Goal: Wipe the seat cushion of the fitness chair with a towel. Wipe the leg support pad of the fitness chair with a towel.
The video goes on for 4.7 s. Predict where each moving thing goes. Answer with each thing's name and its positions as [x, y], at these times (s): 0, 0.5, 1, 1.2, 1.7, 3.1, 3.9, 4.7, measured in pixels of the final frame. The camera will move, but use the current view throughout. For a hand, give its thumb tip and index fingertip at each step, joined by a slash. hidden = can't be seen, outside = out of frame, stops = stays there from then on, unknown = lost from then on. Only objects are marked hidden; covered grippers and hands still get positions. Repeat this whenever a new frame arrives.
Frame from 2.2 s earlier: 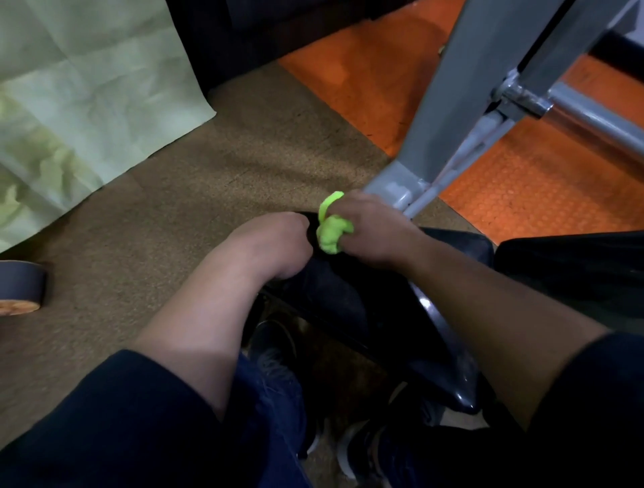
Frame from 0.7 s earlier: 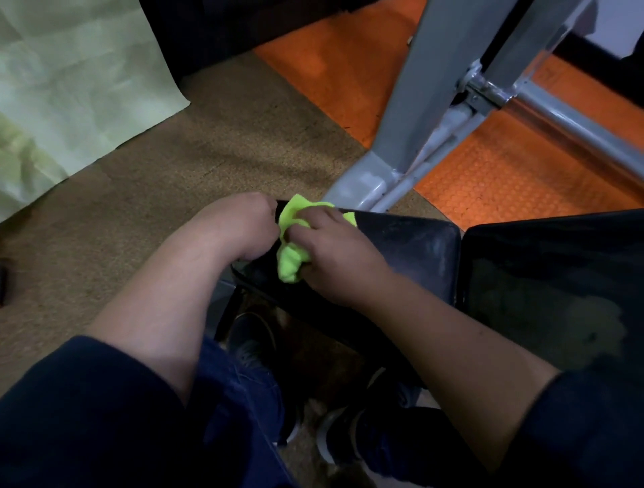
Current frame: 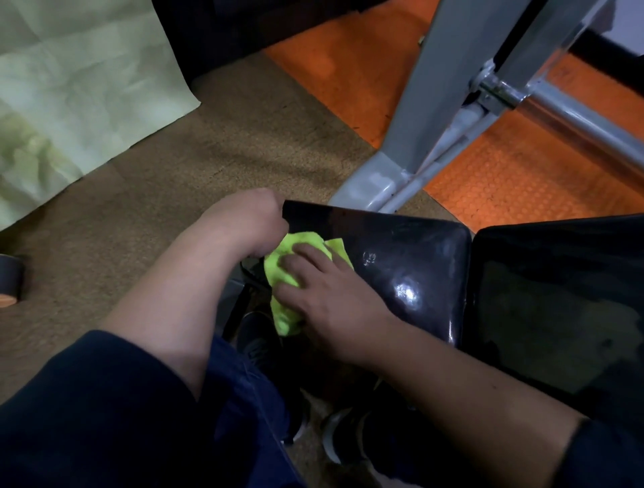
neon green towel: [298, 270] [291, 262] [281, 271] [272, 256] [275, 240] [441, 229] [424, 216] [366, 211]
left hand: [274, 220]/[278, 224] [261, 212]/[266, 217] [224, 220]/[244, 209] [233, 221]/[249, 215] [231, 214]/[242, 217] [263, 218]/[277, 207] [269, 217]/[280, 202] [267, 210]/[278, 205]
right hand: [304, 318]/[284, 291] [286, 307]/[269, 279] [287, 314]/[265, 292] [270, 305]/[250, 274] [273, 274]/[253, 248] [423, 224]/[427, 210] [398, 210]/[408, 201] [352, 207]/[365, 195]

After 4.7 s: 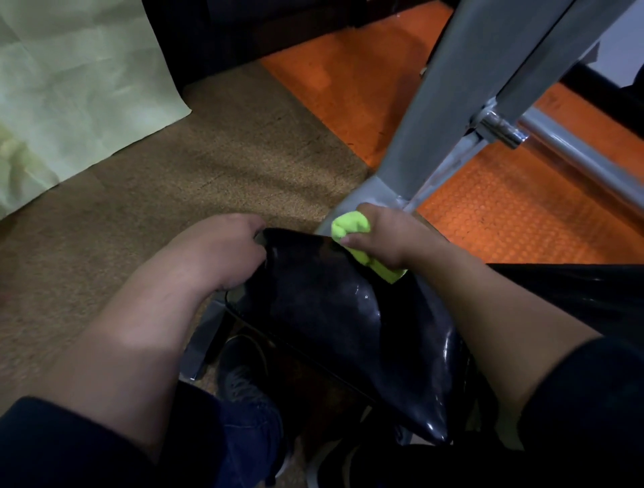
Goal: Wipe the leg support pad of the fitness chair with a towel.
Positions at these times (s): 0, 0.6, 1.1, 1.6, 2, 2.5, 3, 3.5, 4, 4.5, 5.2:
neon green towel: [360, 242] [340, 240] [327, 237] [297, 231] [282, 230] [266, 263] [264, 234] [250, 263] [241, 278] [242, 292] [254, 327]
left hand: [257, 243]/[268, 235] [253, 243]/[265, 235] [256, 241]/[267, 232] [243, 230]/[250, 218] [240, 226]/[247, 219] [225, 198]/[206, 146] [212, 199]/[220, 195] [209, 203]/[218, 193] [220, 206]/[226, 190] [227, 225]/[235, 212] [251, 295]/[231, 298]
right hand: [346, 238]/[360, 225] [325, 234]/[337, 224] [313, 236]/[329, 226] [283, 230]/[292, 219] [267, 229]/[278, 220] [222, 251]/[235, 233] [206, 277]/[206, 257] [210, 298]/[203, 289] [201, 341]/[189, 314] [224, 352]/[225, 339] [326, 350]/[315, 298]

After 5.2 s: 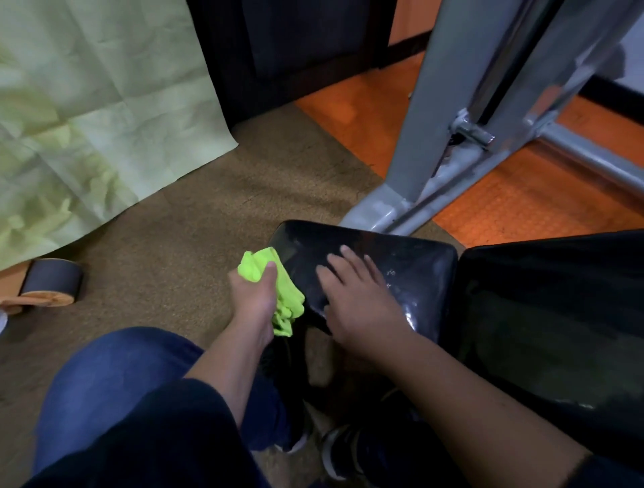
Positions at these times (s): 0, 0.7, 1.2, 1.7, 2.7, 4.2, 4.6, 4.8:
neon green towel: [275, 289] [290, 311] [304, 325] [318, 339] [332, 352] [436, 448] [489, 443] [496, 432]
left hand: [272, 262]/[259, 266] [282, 309]/[276, 280] [295, 319]/[291, 290] [310, 327]/[305, 300] [331, 346]/[325, 323] [437, 400]/[449, 404] [471, 398]/[481, 427] [486, 404]/[503, 428]
right hand: [327, 300]/[319, 262] [360, 331]/[358, 315] [362, 330]/[358, 315] [365, 329]/[360, 318] [366, 329]/[358, 312] [423, 355]/[415, 354] outside outside/[475, 439]

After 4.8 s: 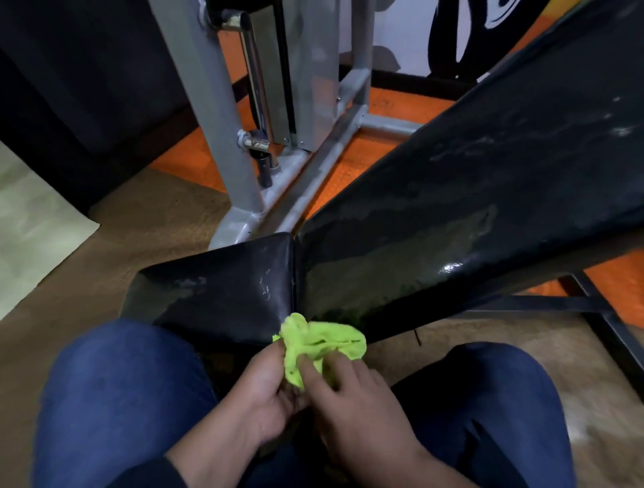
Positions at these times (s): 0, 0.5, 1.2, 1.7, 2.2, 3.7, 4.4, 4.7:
neon green towel: [318, 347] [321, 334] [328, 342] [353, 335] [378, 326] [467, 298] [562, 284] [585, 263]
left hand: [308, 332]/[329, 343] [315, 337]/[332, 350] [305, 305]/[315, 306] [342, 285]/[353, 289] [354, 278]/[367, 285] [412, 278]/[444, 235] [486, 244]/[513, 194] [501, 235]/[531, 182]
right hand: [312, 417]/[303, 359] [320, 379]/[305, 335] [326, 379]/[313, 359] [348, 373]/[335, 359] [381, 359]/[366, 340] [441, 339]/[470, 296] [530, 313]/[562, 271] [559, 298]/[601, 253]

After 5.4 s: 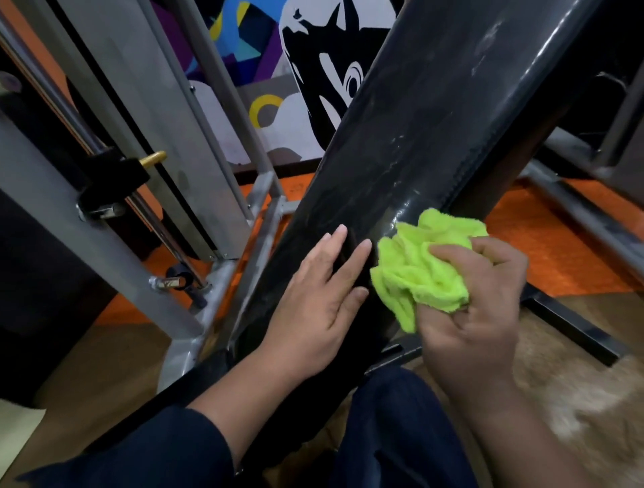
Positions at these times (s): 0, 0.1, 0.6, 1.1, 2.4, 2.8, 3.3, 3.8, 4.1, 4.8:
neon green towel: [423, 267] [419, 265] [447, 225] [478, 177] outside outside outside outside outside outside
left hand: [362, 286]/[365, 240] [366, 283]/[368, 238] [366, 255]/[375, 214] [414, 198]/[413, 149] [476, 115]/[479, 54] [521, 46]/outside [525, 39]/outside [530, 33]/outside [506, 12]/outside [503, 6]/outside
right hand: [427, 293]/[434, 250] [400, 299]/[421, 248] [432, 232]/[452, 216] [471, 186]/[490, 168] [586, 9]/outside outside outside outside outside outside

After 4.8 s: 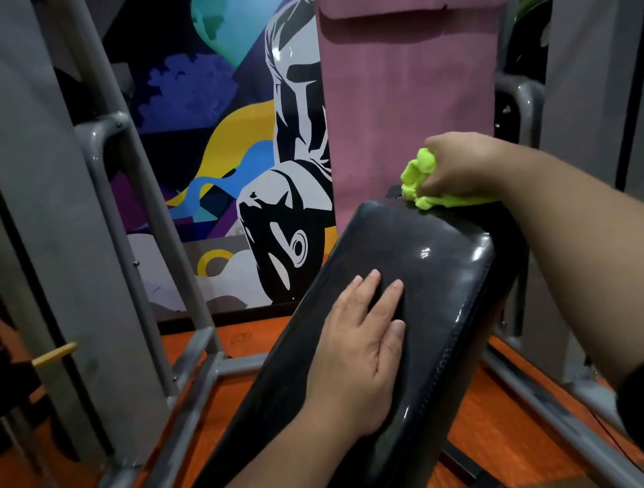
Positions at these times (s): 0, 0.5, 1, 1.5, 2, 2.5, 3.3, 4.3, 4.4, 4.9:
neon green towel: [429, 184] [409, 185] [369, 194] [350, 196] [330, 228] [318, 253] [298, 288] [266, 339] [254, 354] [230, 396]
left hand: [398, 319]/[397, 277] [367, 306]/[367, 271] [335, 319]/[343, 286] [333, 322]/[339, 286] [324, 327]/[333, 294] [312, 335]/[317, 309] [301, 356]/[304, 329] [260, 453]/[265, 408] [257, 463]/[260, 416] outside/[249, 461]
right hand: [419, 190]/[428, 176] [402, 188]/[408, 181] [362, 196]/[370, 183] [345, 203]/[348, 192] [331, 231]/[330, 223] [320, 256]/[315, 246] [301, 288]/[296, 279] [263, 338]/[256, 325] [255, 354]/[249, 339] [229, 400]/[225, 381]

